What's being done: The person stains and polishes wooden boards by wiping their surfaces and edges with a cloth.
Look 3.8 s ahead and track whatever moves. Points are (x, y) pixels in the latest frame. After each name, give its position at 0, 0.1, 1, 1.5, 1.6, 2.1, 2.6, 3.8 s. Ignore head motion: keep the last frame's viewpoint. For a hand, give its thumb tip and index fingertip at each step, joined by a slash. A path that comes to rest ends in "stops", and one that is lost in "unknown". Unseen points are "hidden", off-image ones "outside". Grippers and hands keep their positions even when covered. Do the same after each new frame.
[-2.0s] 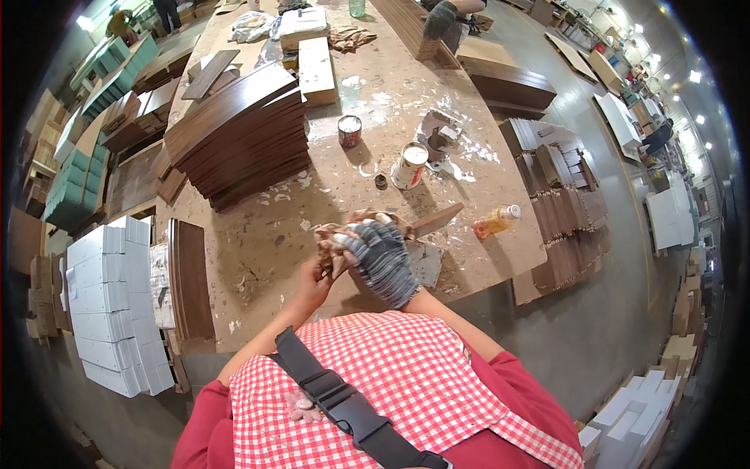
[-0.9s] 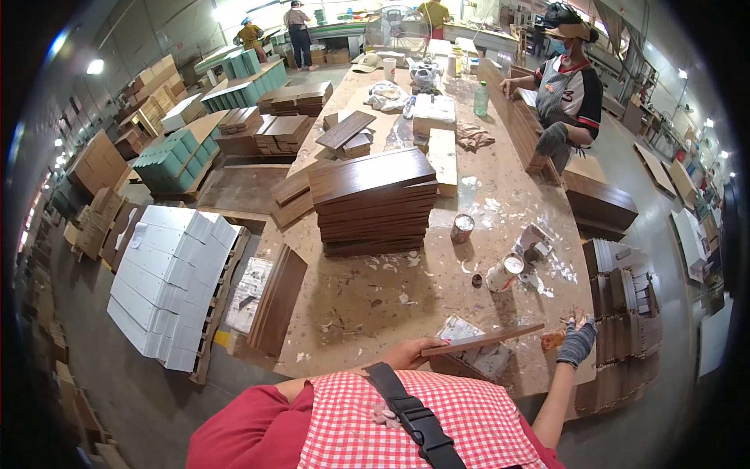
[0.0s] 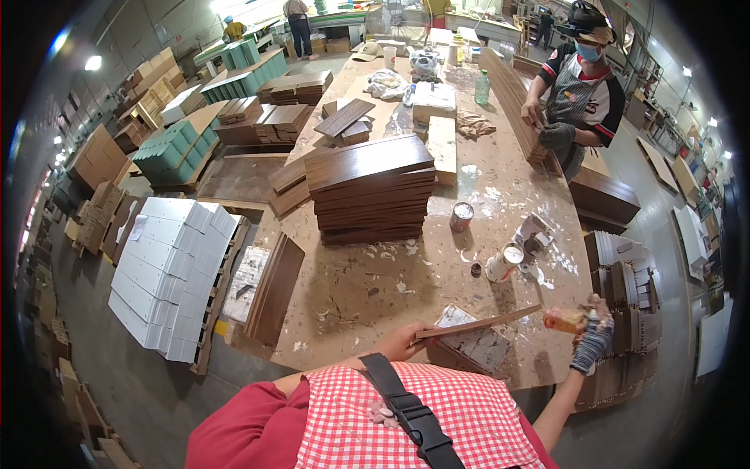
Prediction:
brown wooden board: (478, 325) (478, 323) (506, 319) (460, 323) (486, 317) (479, 317) stops
stained cloth rag: (594, 312) (582, 315) (453, 309) (469, 307) (440, 311) (442, 307) (438, 307) (423, 317)
right hand: (590, 314)/(596, 310) (579, 318)/(587, 314) (453, 325)/(450, 310) (464, 316)/(468, 302) (429, 328)/(428, 308) (421, 332)/(417, 311) (421, 331)/(416, 310) (393, 321)/(393, 311)

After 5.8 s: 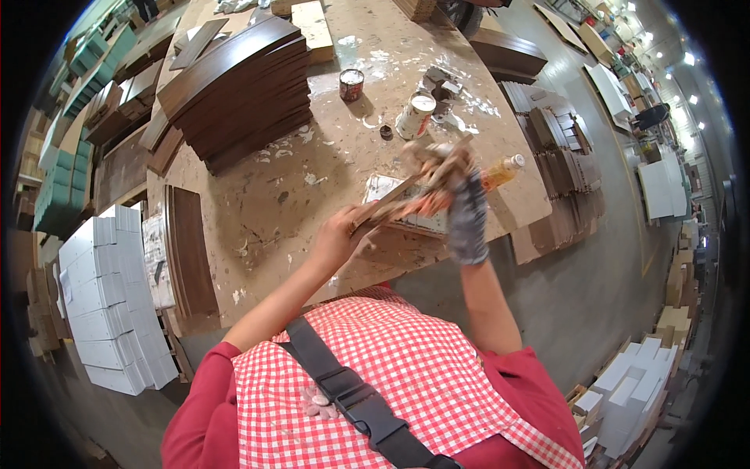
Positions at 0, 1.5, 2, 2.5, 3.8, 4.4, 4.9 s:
brown wooden board: (407, 192) (403, 183) (396, 196) (406, 180) (403, 204) (388, 212) (370, 212)
stained cloth rag: (431, 176) (336, 256) (405, 178) (366, 216) (380, 210) (451, 168) (399, 213)
left hand: (371, 229)/(375, 207) (342, 227)/(354, 220) (367, 227)/(374, 209) (366, 227)/(365, 224) (337, 221)/(353, 229) (327, 214)/(335, 216) (319, 213)/(326, 213)
right hand: (451, 178)/(448, 157) (346, 265)/(340, 255) (398, 193)/(394, 172) (377, 228)/(369, 211) (368, 241)/(362, 204) (457, 185)/(461, 161) (423, 173)/(420, 159)

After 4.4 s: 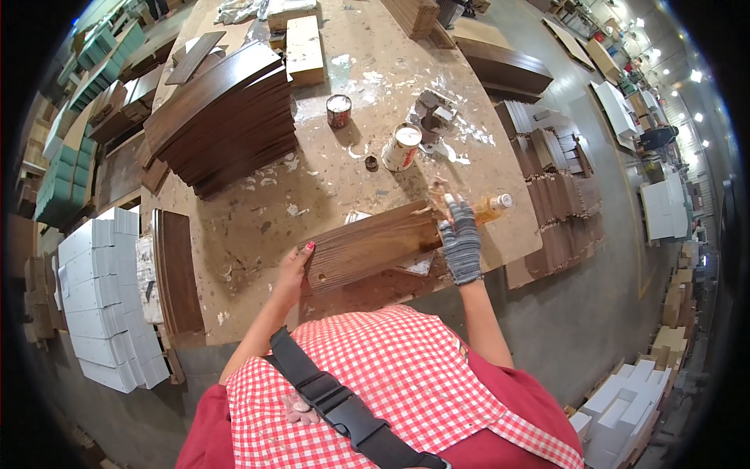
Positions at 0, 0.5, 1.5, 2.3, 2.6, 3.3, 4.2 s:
brown wooden board: (371, 246) (353, 244) (364, 257) (368, 254) (369, 251) (367, 253) (358, 249)
stained cloth rag: (439, 205) (381, 250) stops
left hand: (310, 245)/(319, 247) (303, 243)/(310, 243) (300, 250)/(303, 249) (314, 243)/(315, 243) (312, 240)/(313, 242) (303, 240)/(311, 243) (271, 238)/(303, 245)
right hand: (443, 224)/(450, 200) (405, 214)/(404, 199) (444, 131)/(446, 132) (453, 215)/(453, 205) (447, 224)/(447, 215) (445, 225)/(445, 216) (454, 221)/(455, 214)

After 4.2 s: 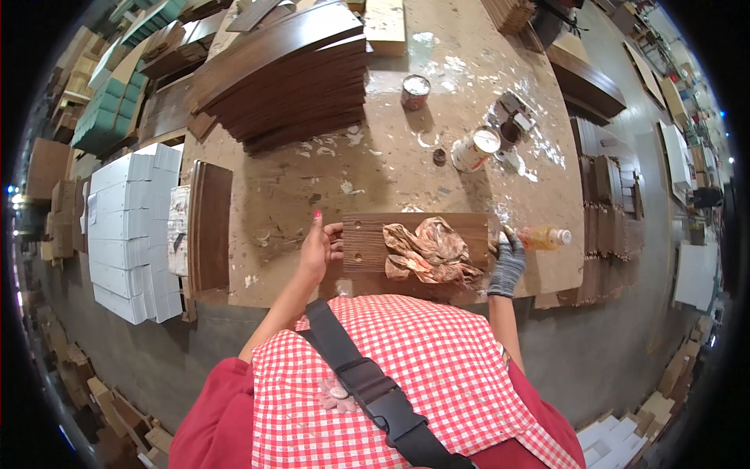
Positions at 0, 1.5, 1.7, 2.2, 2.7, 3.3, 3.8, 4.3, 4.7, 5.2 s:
brown wooden board: (404, 243) (418, 238) (417, 239) (416, 239) (402, 223) (413, 251) (404, 251) (407, 249) (411, 259) (396, 220)
stained cloth rag: (430, 252) (418, 251) (489, 205) (480, 216) (484, 212) (539, 237) (420, 248) (476, 231) (501, 247) (427, 260)
left hand: (317, 213)/(349, 225) (365, 227)/(369, 227) (361, 230)/(363, 226) (357, 220)/(362, 220) (343, 218)/(345, 205) (346, 286)/(375, 282) (348, 252)/(351, 242) (356, 251)/(358, 238) (332, 231)/(346, 230) (332, 219)/(329, 206)
right hand: (506, 237)/(509, 229) (426, 263)/(434, 237) (498, 220)/(511, 204) (490, 226)/(497, 209) (487, 217)/(489, 201) (539, 237)/(545, 219) (397, 267)/(398, 242) (485, 228)/(488, 213) (512, 231)/(510, 221) (490, 223)/(479, 210)

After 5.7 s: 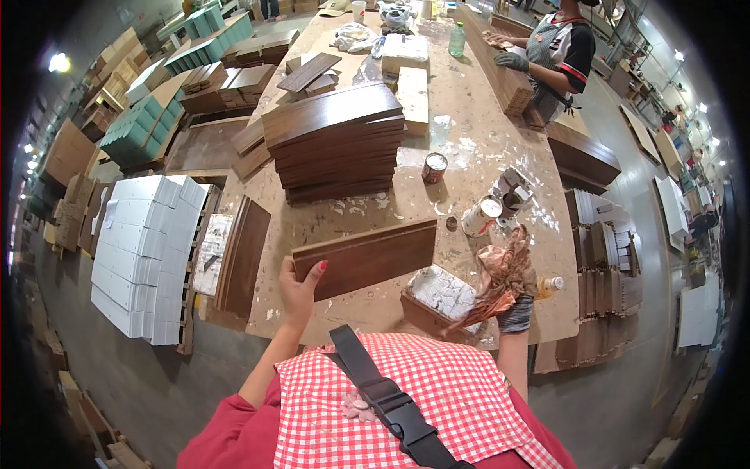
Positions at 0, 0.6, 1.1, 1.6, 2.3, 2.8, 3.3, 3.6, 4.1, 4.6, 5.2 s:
brown wooden board: (367, 258) (396, 273) (330, 121) (362, 176) (327, 110) (334, 115) stops
stained cloth rag: (500, 276) (500, 275) (481, 274) (479, 279) (473, 286) (453, 297) (537, 259) (551, 269) (551, 294) (573, 305) (574, 272)
plastic bottle of amber liquid: (546, 286) (546, 286) (546, 286) (546, 286) (546, 286) (546, 286) (522, 289) (529, 291) (535, 294) (574, 277) (543, 285)
brown wooden board: (246, 259) (246, 259) (246, 259) (246, 259) (246, 259) (246, 259) (246, 259) (253, 248) (304, 253) (445, 289) (441, 289)
left hand: (323, 267)/(312, 258) (346, 303)/(339, 289) (266, 135)/(260, 134) (287, 158)/(285, 152) (254, 108)/(247, 121) (230, 199)/(215, 195) (238, 295)/(223, 268) (237, 286)/(226, 271) (275, 287)/(267, 288) (408, 296)/(401, 297) (381, 270)/(383, 276)
right hand: (502, 277)/(510, 257) (505, 277)/(512, 261) (493, 276)/(499, 260) (486, 276)/(492, 261) (476, 271)/(483, 254) (457, 283)/(461, 267) (541, 264)/(544, 252) (553, 274)/(560, 264) (561, 279)/(569, 278) (592, 286)/(592, 282) (567, 270)/(571, 261)

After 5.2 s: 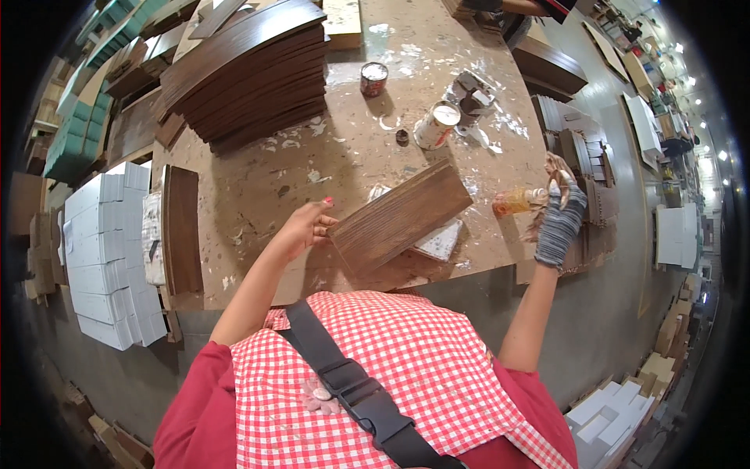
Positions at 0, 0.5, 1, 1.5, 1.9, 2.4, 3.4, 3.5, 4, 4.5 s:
stained cloth rag: (554, 188) (382, 238) (405, 228) (439, 225) (359, 218) (375, 210) (376, 188) (410, 205) (455, 176) (460, 121)
brown wooden board: (401, 217) (402, 218) (392, 222) (387, 226) (425, 218) (442, 214) (414, 177) (409, 178) (404, 169) (375, 203)
left hand: (328, 206)/(333, 211) (331, 225)/(340, 225) (334, 217)/(343, 220) (351, 231)/(346, 217) (352, 247)/(352, 233) (349, 243)/(353, 227) (345, 218)/(339, 205) (331, 222)/(321, 209) (370, 256)/(337, 181) (305, 211)/(379, 216)
right hand: (546, 185)/(550, 175) (365, 252)/(360, 224) (397, 243)/(396, 214) (447, 213)/(446, 198) (357, 232)/(353, 199) (386, 220)/(384, 195) (415, 165)/(398, 157) (450, 162)/(438, 159) (448, 169)/(464, 170) (449, 151)/(462, 127)

